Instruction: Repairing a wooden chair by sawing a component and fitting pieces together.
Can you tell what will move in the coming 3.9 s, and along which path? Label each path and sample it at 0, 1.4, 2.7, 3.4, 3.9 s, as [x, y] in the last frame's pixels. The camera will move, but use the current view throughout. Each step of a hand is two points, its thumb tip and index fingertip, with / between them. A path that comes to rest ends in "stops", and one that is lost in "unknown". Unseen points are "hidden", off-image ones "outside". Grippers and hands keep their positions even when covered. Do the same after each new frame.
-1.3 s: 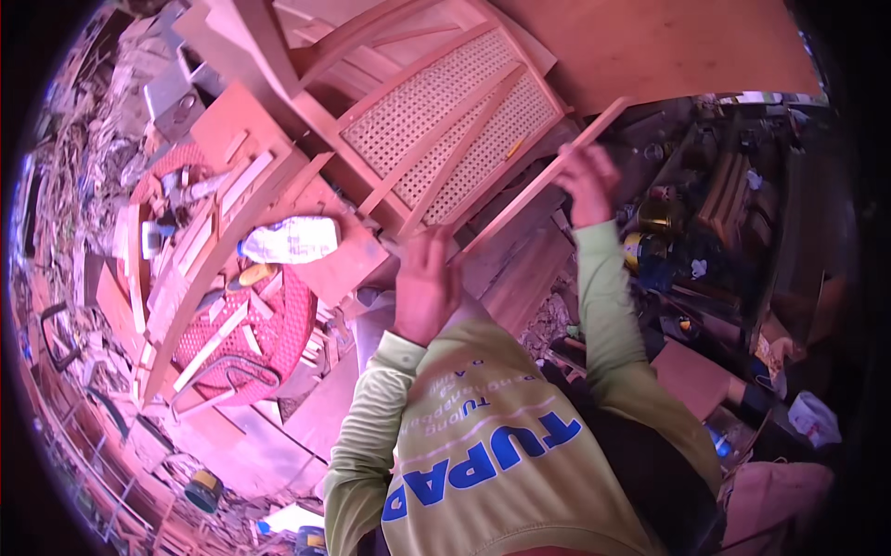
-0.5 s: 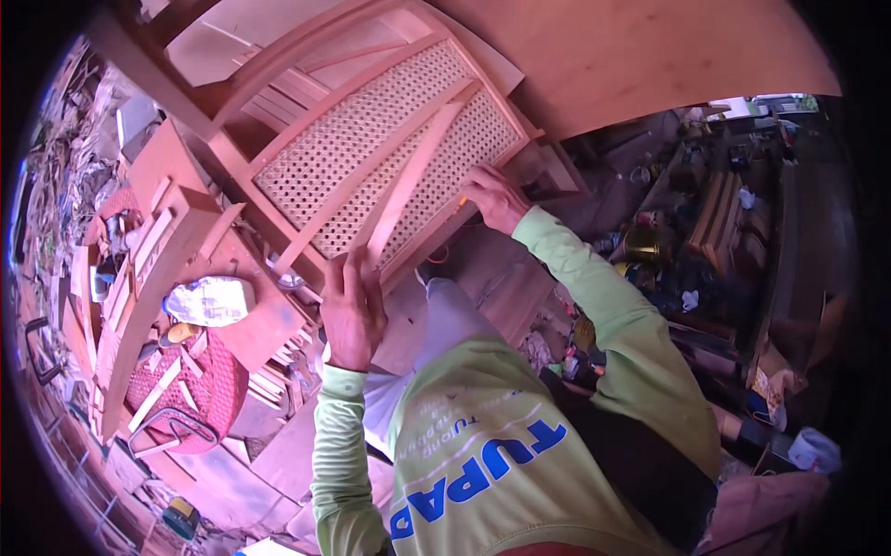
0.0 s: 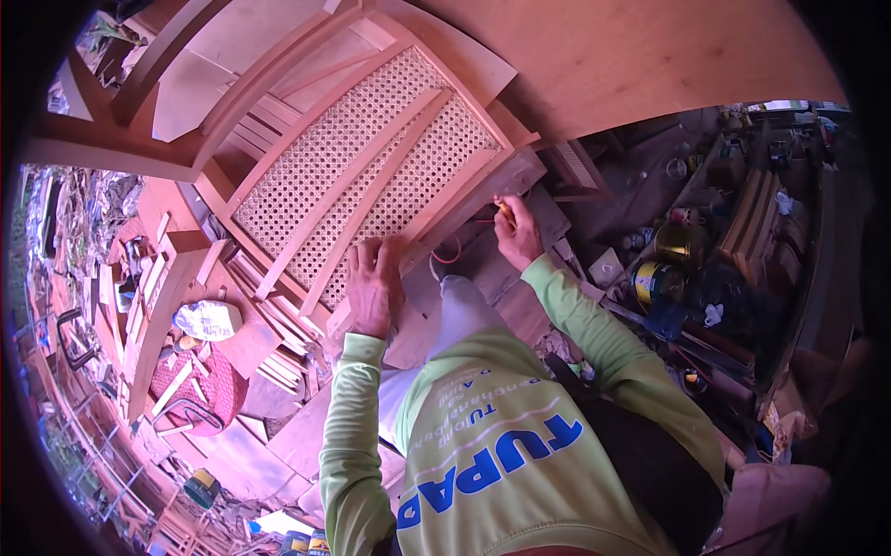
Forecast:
thin wooden strip: [439, 215] [431, 233] [434, 219] [412, 240] [412, 240]
small yellow pencil: [503, 208] [480, 173] hidden [462, 141] [440, 166]
left hand: [391, 257]/[393, 239] [420, 239]/[419, 220] [396, 250]/[399, 234] [361, 227]/[354, 210] [366, 223]/[366, 205]
right hand: [498, 216]/[497, 200] [475, 184]/[471, 165] [446, 208]/[452, 192] [468, 150]/[457, 135] [448, 164]/[440, 163]

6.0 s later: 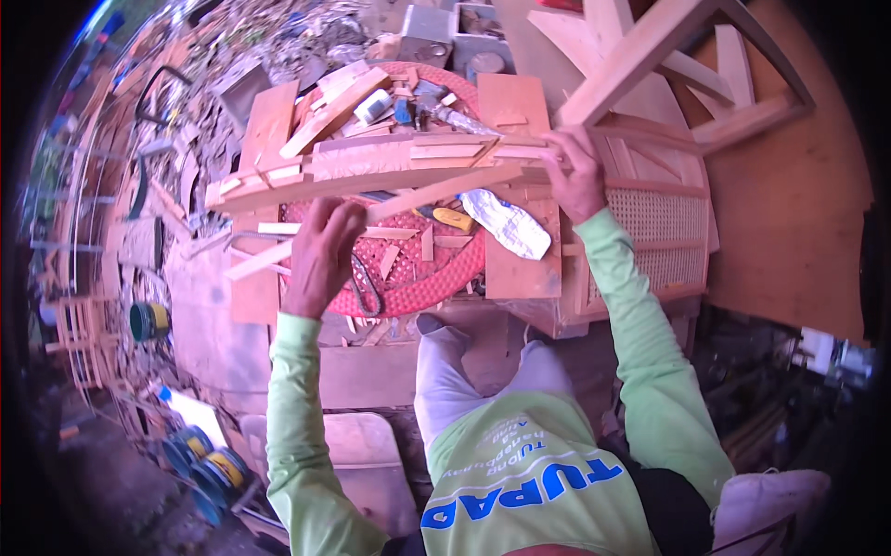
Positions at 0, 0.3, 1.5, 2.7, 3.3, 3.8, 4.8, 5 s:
thin wooden strip: [429, 195] [409, 162] [358, 184] [377, 180] [381, 174] [382, 171] [375, 174] [375, 175]
hacksaw with rebar frame: [334, 271] [334, 271] [288, 263] [279, 100] [454, 125] [471, 137] [478, 132] [480, 132]
left hand: [360, 227]/[359, 209] [370, 173]/[375, 156] [347, 298]/[333, 284] [273, 235]/[256, 205] [403, 209]/[409, 180] [415, 217]/[424, 185] [431, 206]/[440, 174] [432, 206]/[441, 179]
right hand: [545, 154]/[546, 138] [520, 171]/[519, 152] [508, 163]/[514, 150] [503, 166]/[514, 161] [501, 166]/[514, 155] [497, 168]/[508, 156] stops

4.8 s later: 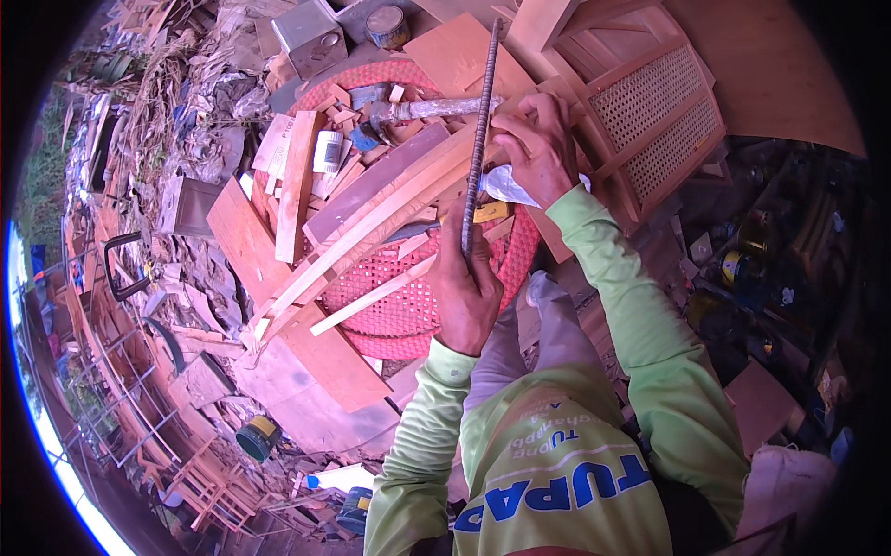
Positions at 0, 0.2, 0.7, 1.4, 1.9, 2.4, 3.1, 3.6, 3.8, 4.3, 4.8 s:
hacksaw with rebar frame: [480, 136] [482, 136] [480, 154] [483, 151] [462, 129] [475, 143] [469, 151] [478, 143] [465, 186] stops
left hand: [474, 233]/[461, 196] [476, 233]/[465, 199] [474, 262]/[461, 226] [473, 253]/[460, 217] [455, 242]/[442, 207] [465, 240]/[456, 208] [461, 256]/[450, 222] [466, 251]/[455, 216] [453, 300]/[445, 268] [448, 307]/[437, 275] [449, 307]/[436, 278]

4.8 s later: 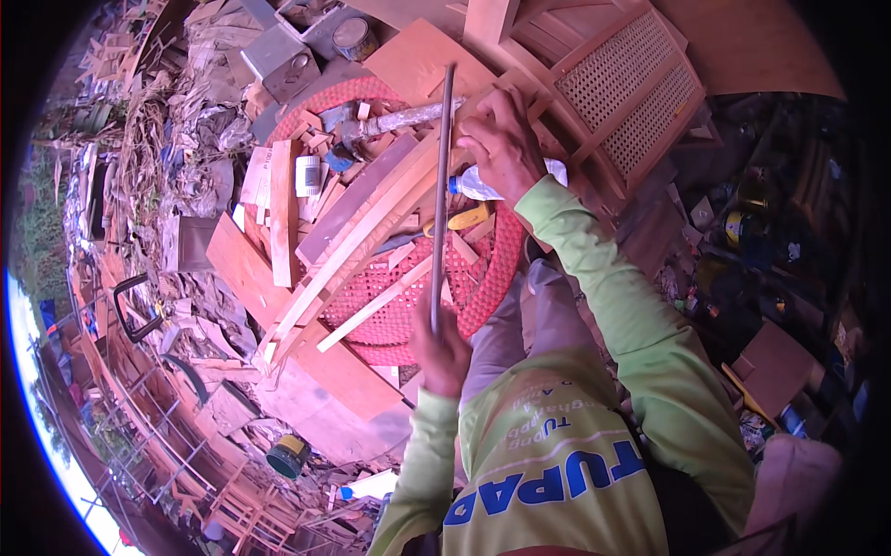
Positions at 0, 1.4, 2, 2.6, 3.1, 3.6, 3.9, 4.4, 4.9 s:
hacksaw with rebar frame: [441, 195] [451, 132] [444, 171] [440, 210] [445, 121] [444, 118] [448, 161] [453, 142] [447, 162]
left hand: [442, 311]/[425, 285] [449, 238]/[437, 209] [444, 281]/[434, 256] [441, 322]/[429, 295] [447, 216]/[435, 192] [448, 217]/[434, 192] [446, 264]/[433, 236] [449, 246]/[436, 219] [449, 274]/[435, 246]
right hand: [468, 139]/[469, 130] [476, 133]/[478, 127] [476, 134]/[479, 128] [473, 135]/[479, 130] [473, 128]/[476, 121] [461, 110]/[474, 125] [468, 109]/[476, 118] stops

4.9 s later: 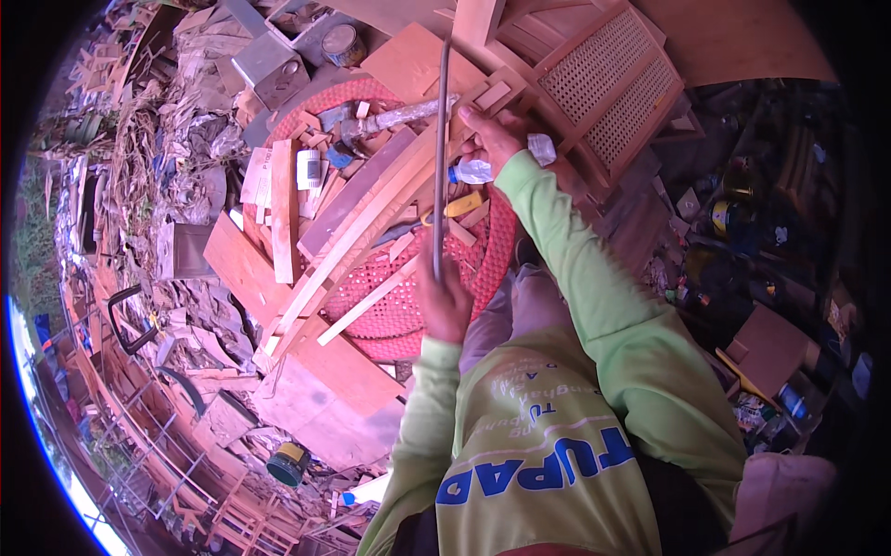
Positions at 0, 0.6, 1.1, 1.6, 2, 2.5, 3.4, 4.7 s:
hacksaw with rebar frame: [440, 156] [433, 217] [434, 196] [434, 158] [437, 187] [438, 141] [440, 213] [439, 148]
left hand: [446, 261]/[431, 234] [435, 325]/[425, 300] [435, 308]/[425, 279] [434, 259]/[426, 236] [437, 291]/[427, 267] [442, 235]/[431, 213] [443, 318]/[429, 290] [443, 247]/[432, 221]

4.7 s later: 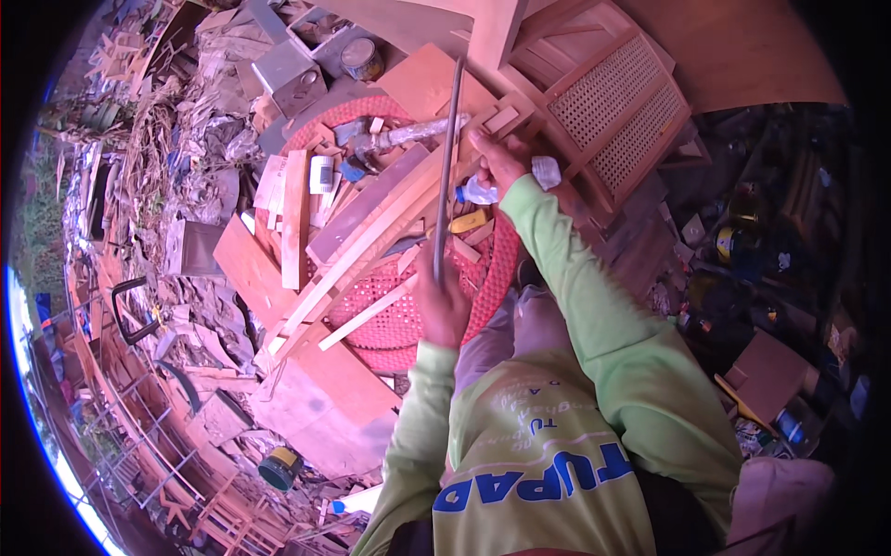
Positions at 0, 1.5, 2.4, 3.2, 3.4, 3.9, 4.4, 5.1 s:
hacksaw with rebar frame: [447, 167] [439, 211] [442, 172] [441, 138] [444, 202] stops
left hand: [446, 263]/[436, 238] [440, 322]/[435, 294] [442, 266]/[434, 242] [442, 227]/[436, 204] [442, 302]/[436, 275] [441, 295]/[432, 272] stops
right hand: [468, 131]/[481, 146] [465, 130]/[474, 138] [461, 129]/[473, 140] [458, 128]/[471, 141] [466, 130]/[478, 140] [465, 129]/[475, 137] [469, 144]/[476, 123] [473, 145]/[472, 136]

